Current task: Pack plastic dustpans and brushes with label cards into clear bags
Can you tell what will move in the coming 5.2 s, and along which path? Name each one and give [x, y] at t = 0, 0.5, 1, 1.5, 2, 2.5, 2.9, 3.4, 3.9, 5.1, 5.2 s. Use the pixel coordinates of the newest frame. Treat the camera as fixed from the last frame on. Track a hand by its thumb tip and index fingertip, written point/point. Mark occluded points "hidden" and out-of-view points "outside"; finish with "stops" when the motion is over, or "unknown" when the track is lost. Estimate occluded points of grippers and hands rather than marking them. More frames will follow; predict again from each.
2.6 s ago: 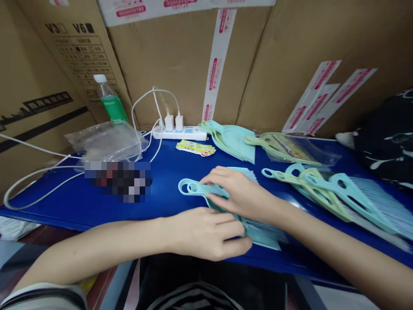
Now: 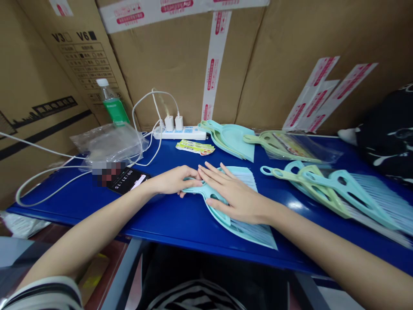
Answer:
yellow printed label card: hidden [196, 147] [194, 148] [214, 156] [235, 173] [240, 202] [240, 204] [243, 203] [243, 202] [252, 203] [254, 203]
left hand: [203, 185]/[199, 190] [199, 186]/[187, 190] stops
right hand: [202, 203]/[192, 173] [220, 156]/[208, 156] [209, 151]/[209, 157] [219, 156]/[218, 162] [241, 180]/[260, 194] [238, 204]/[228, 196] [238, 222]/[224, 176] [241, 223]/[232, 178] [239, 223]/[230, 179] [241, 188]/[241, 179] [241, 189]/[241, 178]

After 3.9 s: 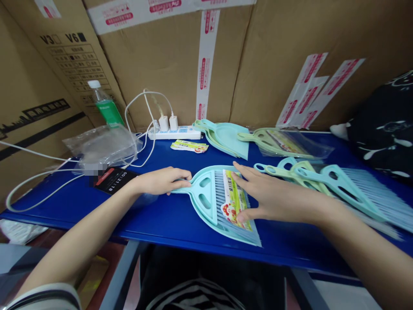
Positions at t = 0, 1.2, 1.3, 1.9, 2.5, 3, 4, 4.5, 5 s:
yellow printed label card: [236, 201] [245, 201] [247, 201] [255, 210] [236, 202] stops
right hand: [232, 221]/[224, 178] [234, 186]/[234, 177] [234, 187]/[234, 176] [244, 171]/[251, 177] [237, 170]/[238, 173] [230, 197]/[222, 179] [230, 203]/[221, 179] [233, 169]/[229, 166] [241, 164]/[248, 172]

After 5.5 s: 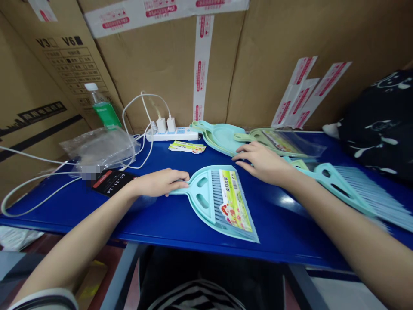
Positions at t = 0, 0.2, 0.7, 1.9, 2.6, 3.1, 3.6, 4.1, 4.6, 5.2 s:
right hand: [236, 160]/[230, 162] [236, 161]/[230, 161] [236, 161]/[232, 160] [237, 166]/[234, 169] [237, 168]/[240, 174] [240, 167]/[238, 171] [238, 167]/[239, 173] [238, 167]/[241, 173] [236, 166]/[236, 172] [238, 167]/[239, 174]

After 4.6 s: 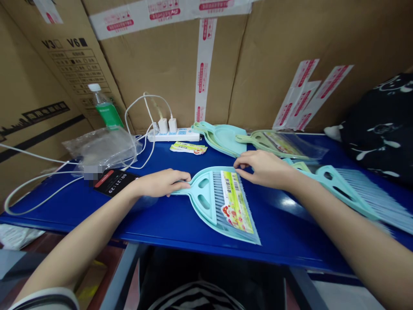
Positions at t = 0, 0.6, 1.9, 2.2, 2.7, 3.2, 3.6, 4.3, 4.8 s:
left hand: [193, 187]/[181, 192] [193, 186]/[182, 191] [194, 187]/[182, 192] [193, 187]/[182, 192] [193, 187]/[182, 192] [193, 187]/[182, 192] [192, 188]/[179, 192] [191, 187]/[179, 192] [141, 147]/[140, 148]
right hand: [238, 168]/[237, 173] [239, 168]/[240, 175] [238, 170]/[241, 177] [239, 169]/[242, 176] [240, 171]/[244, 177] [241, 168]/[242, 174] [229, 187]/[220, 168] [225, 195]/[213, 169] [225, 165]/[217, 165]

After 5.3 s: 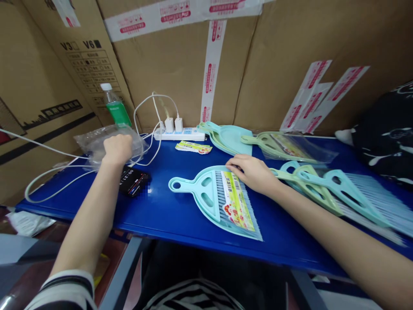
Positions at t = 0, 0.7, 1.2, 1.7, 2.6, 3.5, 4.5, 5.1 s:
light blue hand brush: [218, 195] [224, 191] [236, 184] [238, 184] [229, 188] [219, 191] [214, 186] [212, 183]
light blue dustpan: [221, 211] [227, 207] [238, 198] [240, 198] [231, 203] [221, 206] [215, 200] [212, 196]
yellow printed label card: [236, 201] [245, 200] [259, 191] [261, 190] [252, 197] [238, 200] [228, 194] [229, 192]
clear plastic bag: [111, 143] [150, 156] [183, 179] [183, 178] [186, 167] [189, 171] [186, 175] [188, 182]
left hand: [130, 146]/[131, 148] [161, 172]/[175, 178] [179, 208]/[186, 211] [187, 186]/[181, 190] [188, 171]/[185, 177] [193, 173]/[189, 180] [202, 178]/[196, 187] [165, 163]/[172, 164]
right hand: [227, 165]/[224, 172] [237, 159]/[239, 171] [251, 151]/[256, 162] [252, 152]/[258, 163] [244, 156]/[250, 166] [238, 159]/[239, 170] [233, 159]/[231, 169] [236, 157]/[235, 167]

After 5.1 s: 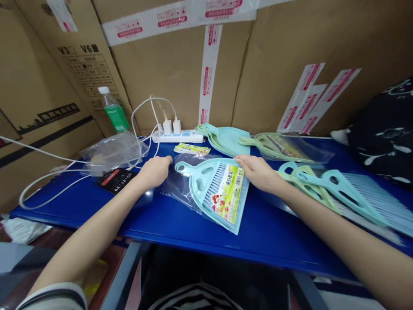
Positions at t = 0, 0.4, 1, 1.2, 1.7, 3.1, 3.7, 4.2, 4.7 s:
light blue hand brush: [212, 185] [210, 187] [207, 190] [208, 189] [207, 186] [204, 184] [204, 183] [204, 178] [202, 179]
light blue dustpan: [212, 199] [210, 202] [207, 203] [209, 202] [208, 200] [205, 197] [205, 196] [206, 189] [204, 190]
yellow printed label card: [228, 194] [230, 200] [227, 202] [228, 202] [227, 196] [219, 188] [220, 188] [221, 179] [218, 181]
clear plastic bag: [187, 185] [192, 189] [196, 194] [196, 193] [196, 191] [196, 189] [197, 189] [201, 184] [201, 186]
left hand: [164, 166]/[171, 167] [176, 167]/[177, 172] [172, 166]/[171, 174] [172, 167]/[170, 173] [167, 167]/[166, 170] [165, 167]/[164, 170] [165, 168]/[164, 171] [163, 169]/[164, 170] [160, 168]/[162, 169]
right hand: [234, 159]/[234, 169] [230, 162]/[231, 173] [226, 165]/[223, 167] [228, 162]/[223, 164] [226, 194]/[220, 170] [220, 176]/[216, 166] [226, 168]/[222, 153] [228, 169]/[222, 151] [231, 179]/[225, 153]

